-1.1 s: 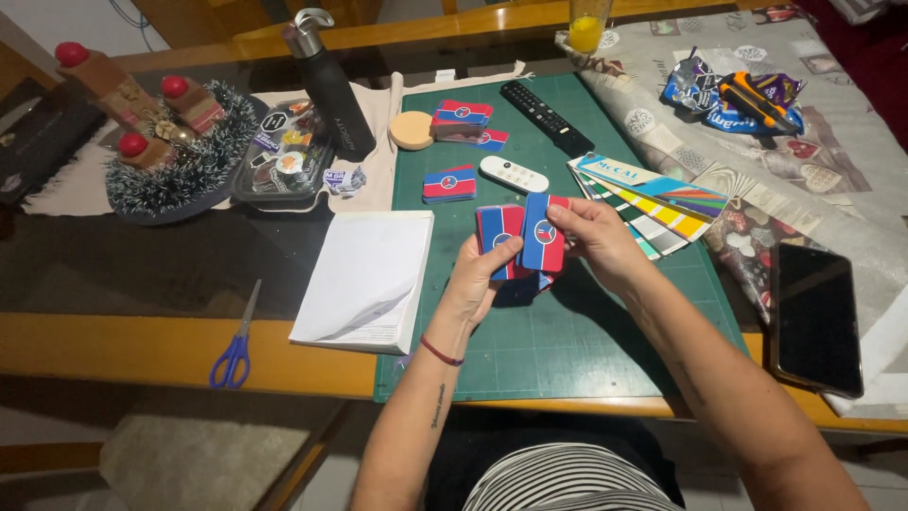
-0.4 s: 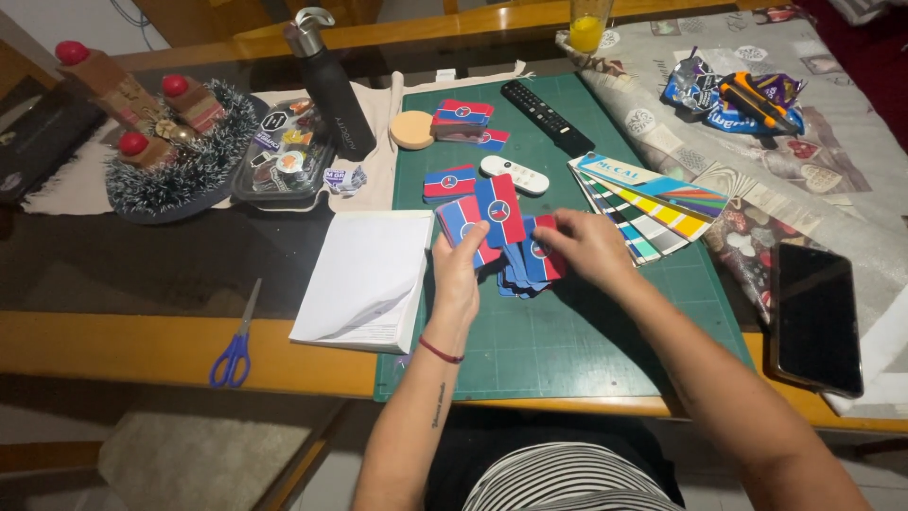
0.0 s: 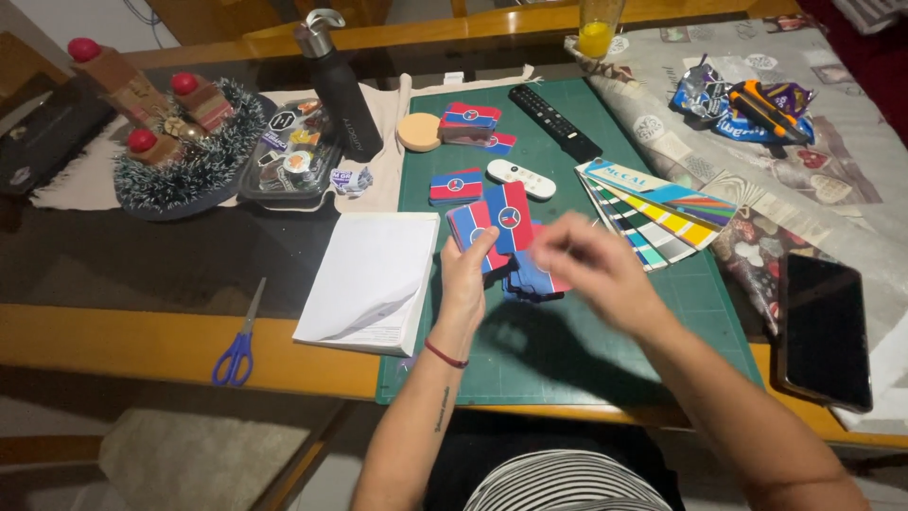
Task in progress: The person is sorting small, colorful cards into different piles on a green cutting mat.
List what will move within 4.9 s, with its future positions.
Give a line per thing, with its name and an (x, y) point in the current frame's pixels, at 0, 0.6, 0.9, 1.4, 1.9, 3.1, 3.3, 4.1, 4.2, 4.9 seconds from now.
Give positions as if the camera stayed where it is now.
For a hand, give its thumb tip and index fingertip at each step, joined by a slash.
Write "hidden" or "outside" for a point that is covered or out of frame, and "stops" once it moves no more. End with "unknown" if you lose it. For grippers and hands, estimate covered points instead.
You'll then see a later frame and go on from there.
deck of red and blue cards: (475, 236) (483, 236) (487, 236) (480, 234) (479, 236) (470, 234) (476, 236) (484, 242) (484, 242) (499, 240)
red and blue card: (509, 217) (518, 220) (524, 222) (542, 226) (542, 255) hidden hidden hidden hidden hidden
red and blue card: hidden hidden hidden hidden (489, 238) (543, 252) (544, 255) hidden hidden hidden
red and blue card: hidden hidden hidden hidden hidden (495, 238) (503, 241) (544, 256) (543, 256) hidden
red and blue card: hidden hidden hidden hidden hidden hidden hidden (488, 245) (488, 245) (518, 255)
left hand: (497, 226)/(482, 220) (507, 229)/(491, 221) (511, 234)/(497, 227) (500, 228)/(493, 226) (484, 223)/(493, 223) (489, 222)/(479, 220) (499, 225)/(489, 222) (473, 212)/(499, 224) (476, 218)/(500, 225) (518, 237)/(511, 232)
right hand: (532, 266)/(534, 261) (602, 492)/(595, 497) (547, 216)/(571, 187) (551, 224)/(554, 226) (550, 232)/(565, 228) (541, 233)/(543, 220) (547, 228)/(550, 213) (540, 234)/(548, 222) (542, 233)/(551, 220) (523, 242)/(538, 234)

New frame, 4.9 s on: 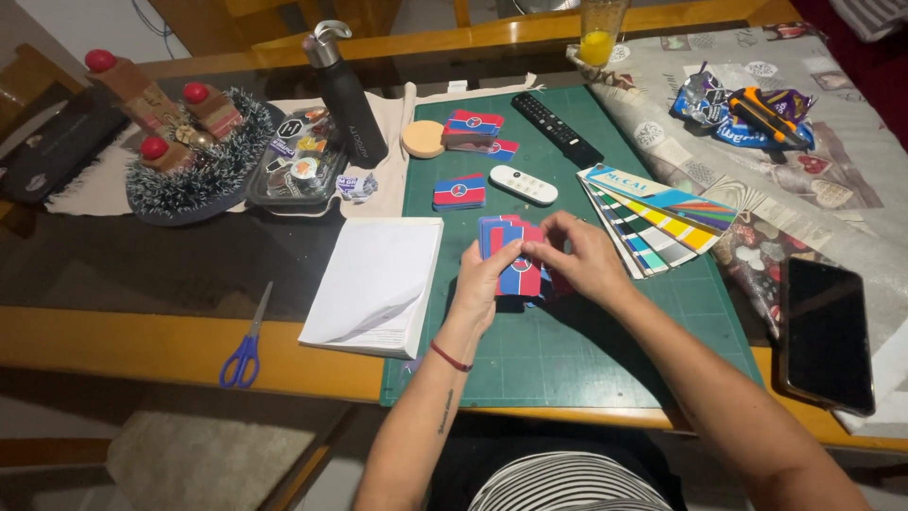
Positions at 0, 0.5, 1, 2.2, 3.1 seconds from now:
deck of red and blue cards: (502, 247) (502, 249) (489, 245) (486, 249) (517, 258)
red and blue card: (521, 261) (540, 248) (560, 238) (550, 263) hidden
left hand: (521, 244)/(514, 238) (518, 237)/(516, 233) (500, 233)/(490, 226) (488, 225)/(500, 229) (528, 246)/(531, 242)
right hand: (526, 248)/(541, 240) (541, 229)/(540, 232) (556, 222)/(552, 205) (547, 246)/(554, 232) (516, 298)/(511, 217)

